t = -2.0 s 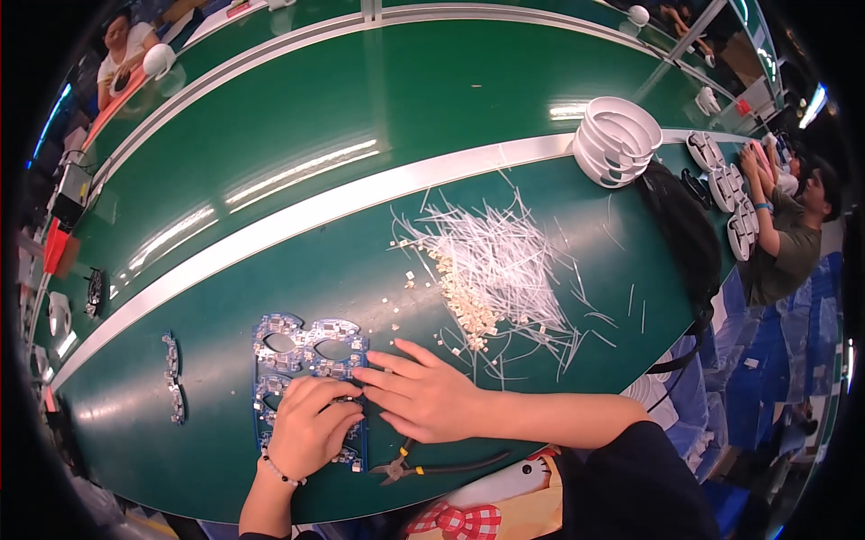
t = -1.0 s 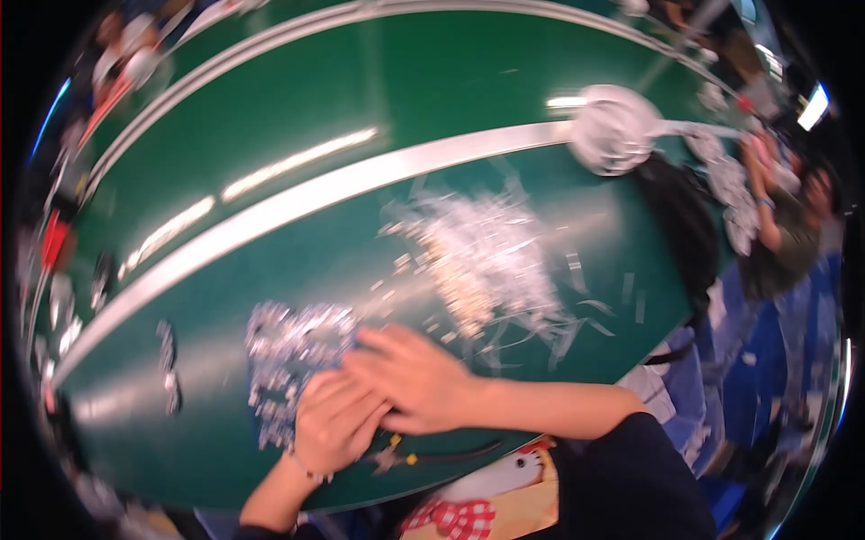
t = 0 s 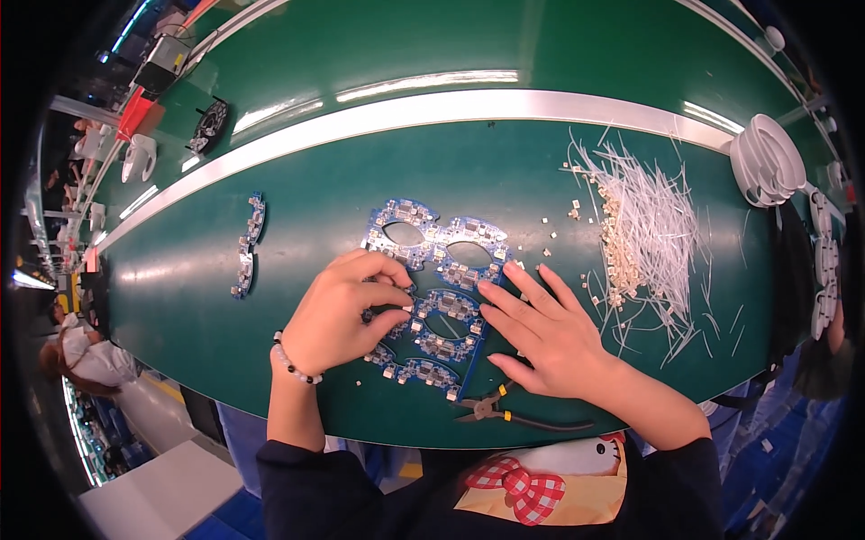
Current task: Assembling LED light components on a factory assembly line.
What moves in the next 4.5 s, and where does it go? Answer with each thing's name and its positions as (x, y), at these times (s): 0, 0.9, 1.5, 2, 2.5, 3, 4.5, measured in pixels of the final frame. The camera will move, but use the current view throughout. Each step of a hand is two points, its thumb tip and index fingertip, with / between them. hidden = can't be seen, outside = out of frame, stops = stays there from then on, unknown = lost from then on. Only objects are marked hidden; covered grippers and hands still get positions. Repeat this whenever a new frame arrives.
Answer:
blue circuit board panel: (430, 297) (445, 294) (447, 288) (442, 295) (441, 299) (422, 288) (422, 288)
black round housing with circuit board: (207, 127) (207, 127) (207, 127) (207, 127) (207, 127) hidden (399, 78)
white plastic ring: (774, 157) (774, 157) (774, 157) (774, 157) (774, 157) (774, 157) (758, 143)
left hand: (399, 314)/(405, 301) (422, 311)/(420, 305) (426, 302)/(425, 288) (422, 307)/(420, 297) (461, 275)/(463, 270) (371, 46)/(366, 25) (371, 79)/(367, 51)
right hand: (501, 358)/(491, 312) (511, 344)/(499, 304) (516, 333)/(500, 296) (504, 343)/(498, 303) (500, 345)/(491, 305) (496, 347)/(488, 306) (757, 164)/(763, 157)

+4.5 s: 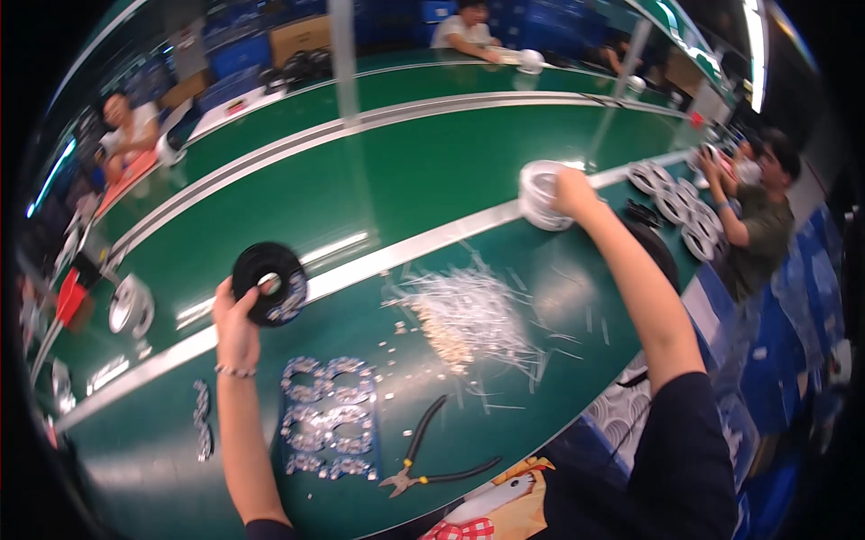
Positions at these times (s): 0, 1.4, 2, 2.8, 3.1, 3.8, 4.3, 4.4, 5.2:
black round housing with circuit board: (270, 283) (280, 280) (361, 325) (366, 344) (373, 353) (412, 327) (406, 350) (397, 338) (434, 190)
white plastic ring: (545, 188) (443, 409) (390, 314) (353, 354) (356, 362) (406, 330) (410, 352) (401, 339) (435, 191)
left hand: (254, 287)/(247, 266) (276, 292)/(271, 261) (365, 383)/(384, 306) (280, 316)/(355, 293) (298, 310)/(355, 289) (326, 324)/(381, 297) (351, 318)/(378, 300) (339, 307)/(368, 295) (317, 222)/(290, 229)
right hand: (557, 202)/(559, 192) (451, 457)/(450, 366) (386, 367)/(433, 260) (359, 416)/(350, 302) (355, 411)/(367, 296) (383, 403)/(422, 296) (443, 421)/(444, 339) (458, 459)/(447, 396) (481, 470)/(423, 434)

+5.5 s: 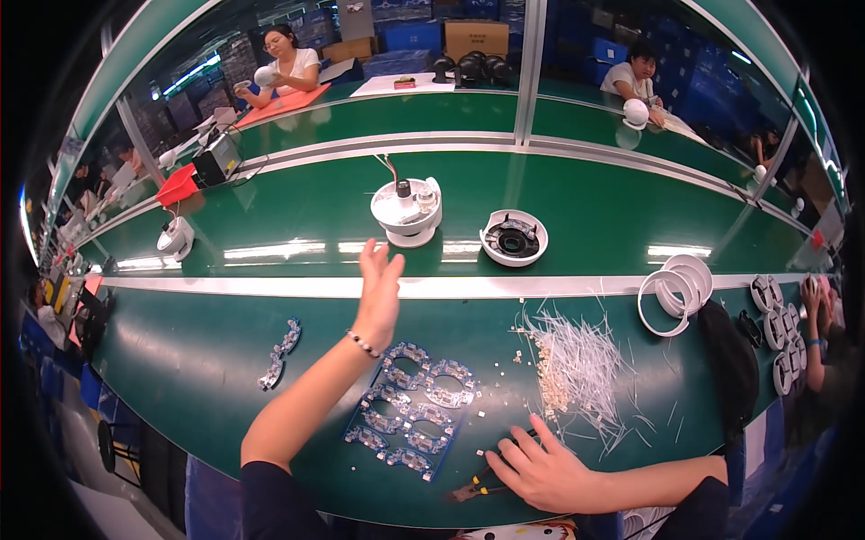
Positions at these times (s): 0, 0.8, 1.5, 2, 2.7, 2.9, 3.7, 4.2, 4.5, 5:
black and yellow cutting pliers: (478, 487) (455, 163) (464, 175) (513, 160) (508, 521) (466, 539) (475, 486) (517, 447) stops
left hand: (397, 252)/(374, 238) (388, 202)/(385, 197) (426, 188)/(424, 188) (436, 160)/(439, 157) (396, 332)/(396, 329) (370, 348)/(372, 346) (359, 397)/(359, 391) (366, 401)/(368, 396) (366, 390)/(366, 385) (384, 399)/(386, 392)
right hand: (518, 482)/(495, 452) (492, 167)/(483, 143) (492, 181)/(483, 162) (539, 166)/(543, 155) (534, 530)/(525, 503) outside/(489, 520) (492, 504)/(487, 461) (431, 499)/(425, 452) (430, 496)/(423, 451) (431, 490)/(423, 452)

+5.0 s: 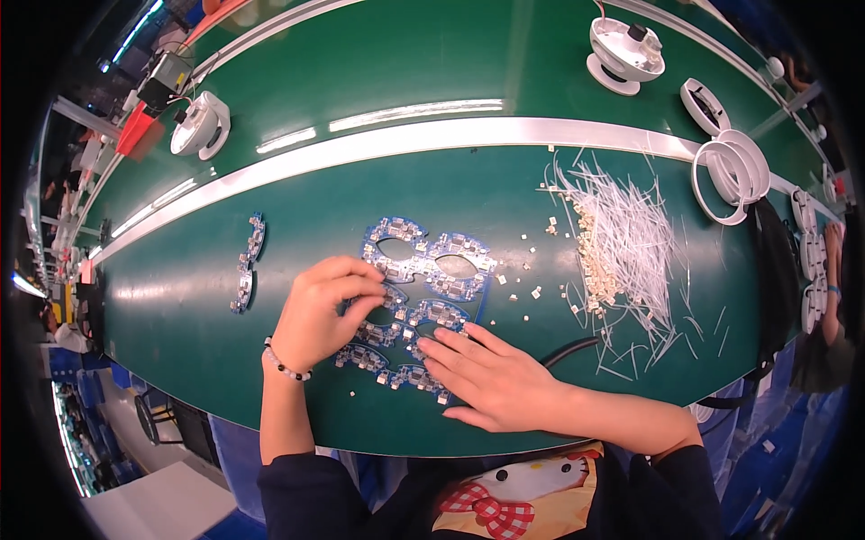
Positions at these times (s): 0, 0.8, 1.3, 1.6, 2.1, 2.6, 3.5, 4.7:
left hand: (378, 300)/(380, 291) (432, 320)/(446, 300) (405, 329)/(406, 322) (429, 329)/(445, 310) (399, 338)/(404, 330) (448, 347)/(464, 321) (454, 357)/(475, 344) (402, 317)/(413, 297)
right hand: (450, 411)/(435, 363) (451, 411)/(433, 366) (451, 409)/(434, 367) (450, 412)/(432, 366) (455, 400)/(446, 380) (459, 413)/(460, 402) (461, 419)/(455, 408) (476, 417)/(467, 403)

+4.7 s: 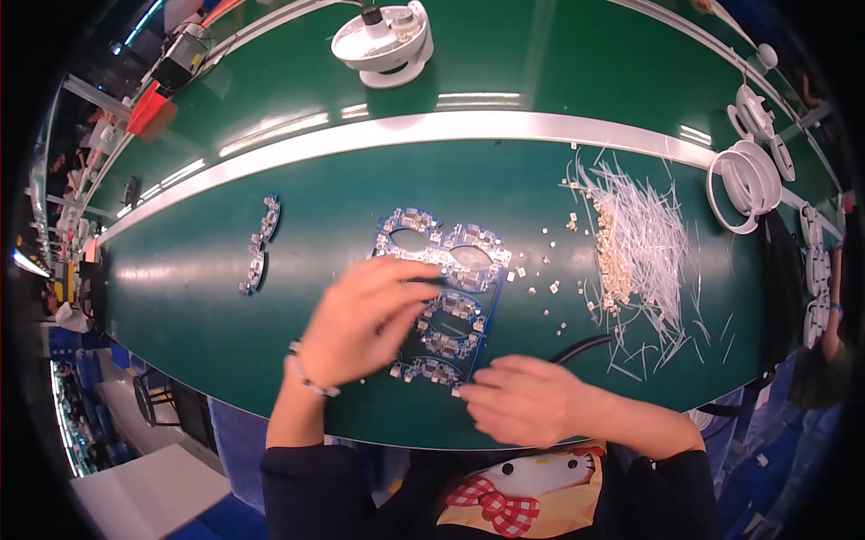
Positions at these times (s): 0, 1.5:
left hand: (419, 311)/(433, 291) (404, 322)/(406, 312)

